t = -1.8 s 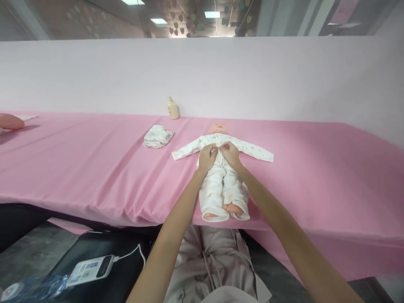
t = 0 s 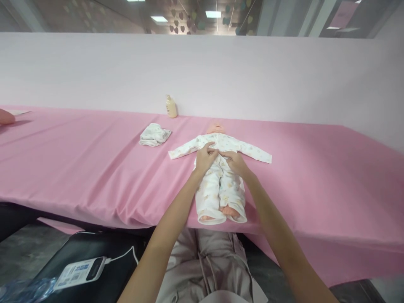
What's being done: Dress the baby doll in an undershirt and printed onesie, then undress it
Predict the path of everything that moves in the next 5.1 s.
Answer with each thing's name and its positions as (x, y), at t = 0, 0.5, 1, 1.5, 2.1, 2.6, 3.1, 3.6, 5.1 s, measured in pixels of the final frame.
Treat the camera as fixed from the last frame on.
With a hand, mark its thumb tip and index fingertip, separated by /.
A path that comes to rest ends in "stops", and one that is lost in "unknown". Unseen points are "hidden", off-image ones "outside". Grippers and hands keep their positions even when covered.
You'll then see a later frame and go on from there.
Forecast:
left hand: (218, 151)/(216, 144) (217, 153)/(217, 145) (218, 153)/(217, 146) (217, 151)/(216, 147) (198, 150)/(197, 150) (206, 155)/(203, 158) (214, 160)/(210, 162) (219, 156)/(219, 160) (217, 133)/(219, 135)
right hand: (228, 161)/(216, 156) (219, 153)/(220, 154) (223, 153)/(222, 154) (225, 150)/(225, 151) (238, 154)/(236, 154) (233, 152)/(234, 153) (226, 162)/(224, 162) (228, 158)/(225, 163) (222, 136)/(219, 133)

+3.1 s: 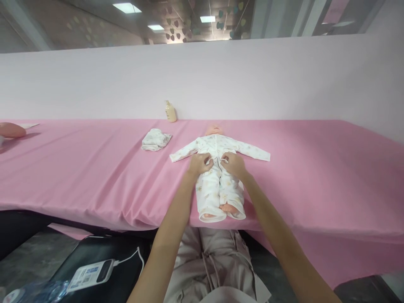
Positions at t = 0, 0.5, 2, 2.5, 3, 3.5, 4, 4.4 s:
left hand: (212, 160)/(209, 162) (217, 156)/(217, 160) (215, 134)/(217, 136) (215, 136)/(215, 137) (215, 136)/(215, 137) (214, 141)/(216, 141) stops
right hand: (224, 162)/(222, 161) (225, 158)/(222, 162) (219, 137)/(217, 134) (219, 138)/(218, 136) (219, 137)/(221, 135) (221, 144)/(220, 141) (219, 145)/(218, 146) (219, 145)/(218, 146)

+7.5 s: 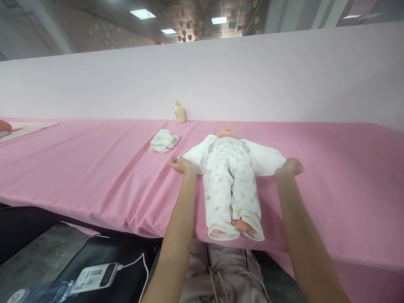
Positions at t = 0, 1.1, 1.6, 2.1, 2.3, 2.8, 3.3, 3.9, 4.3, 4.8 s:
white printed baby pants: (231, 187) (232, 195) (232, 201) (233, 198) (233, 204) (233, 206) (236, 225) (234, 300) outside (248, 286)
left hand: (182, 157)/(174, 153) (225, 157)/(222, 154) (231, 174)/(222, 172) (235, 190)/(223, 175) (233, 187)/(226, 185) (233, 242)/(223, 192) (227, 232)/(229, 228) (228, 292)/(230, 287) outside/(219, 287) (211, 283)/(204, 281)
right hand: (288, 153)/(285, 148) (231, 159)/(239, 151) (236, 170)/(239, 166) (234, 186)/(243, 177) (242, 186)/(243, 185) (240, 236)/(248, 189) (253, 238)/(246, 230) outside outside outside

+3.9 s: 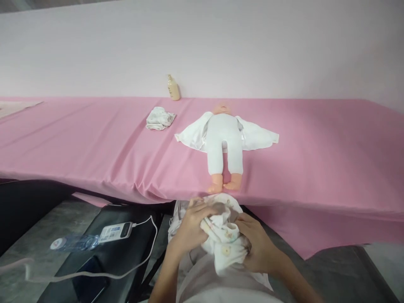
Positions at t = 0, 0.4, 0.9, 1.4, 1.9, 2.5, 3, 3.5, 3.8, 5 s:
white printed baby pants: (223, 233) (236, 241) (233, 221) (230, 205) (228, 203) (230, 207) (250, 222) (242, 225) (239, 226) (233, 225)
left hand: (217, 222)/(219, 219) (206, 248)/(210, 216) (205, 215)/(200, 216) (203, 201)/(208, 194) (199, 197)/(200, 201) (212, 195)/(204, 192) (243, 265)/(242, 240) (212, 219)/(208, 212) (206, 222)/(212, 217) (211, 226)/(203, 227)
right hand: (234, 249)/(234, 243) (268, 237)/(269, 227) (272, 216)/(269, 220) (256, 198)/(254, 198) (247, 194)/(248, 190) (249, 194)/(254, 197) (251, 258)/(257, 255) (279, 225)/(281, 220) (272, 225)/(271, 224) (261, 225)/(263, 223)

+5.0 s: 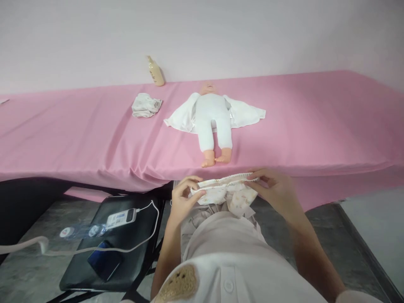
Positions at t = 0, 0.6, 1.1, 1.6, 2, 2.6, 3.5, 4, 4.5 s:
white printed baby pants: (225, 192) (220, 182) (223, 183) (225, 190) (227, 191) (229, 184) (254, 146) (227, 191) (138, 118)
left hand: (204, 190)/(198, 193) (220, 186)/(218, 186) (213, 192)/(217, 181) (223, 196)/(221, 188) (220, 191)/(216, 185) (228, 183)/(215, 170) (247, 206)/(248, 195) (212, 184)/(221, 177) (134, 120)/(122, 116)
right hand: (246, 181)/(248, 180) (226, 185)/(219, 186) (232, 190)/(228, 187) (234, 192)/(229, 188) (237, 188)/(230, 175) (233, 178)/(222, 169) (265, 76)/(260, 58) (266, 245)/(244, 219) (278, 167)/(279, 170)

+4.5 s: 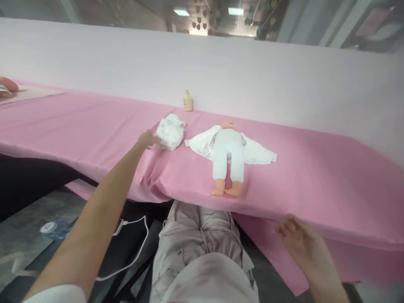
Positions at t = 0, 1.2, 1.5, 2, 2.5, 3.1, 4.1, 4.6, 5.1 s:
left hand: (165, 137)/(156, 131) (169, 147)/(170, 144) (172, 148)/(171, 147) (210, 138)/(205, 127) (207, 139)/(205, 130) (201, 142)/(198, 132) (223, 141)/(217, 137) (231, 148)/(218, 135) (227, 150)/(218, 137)
right hand: (293, 217)/(294, 221) (212, 140)/(211, 135) (212, 136)/(211, 132) (218, 131)/(216, 125) (220, 131)/(218, 122) (225, 130)/(223, 121) (218, 133)/(221, 128) (242, 141)/(243, 138) (247, 149)/(249, 143)

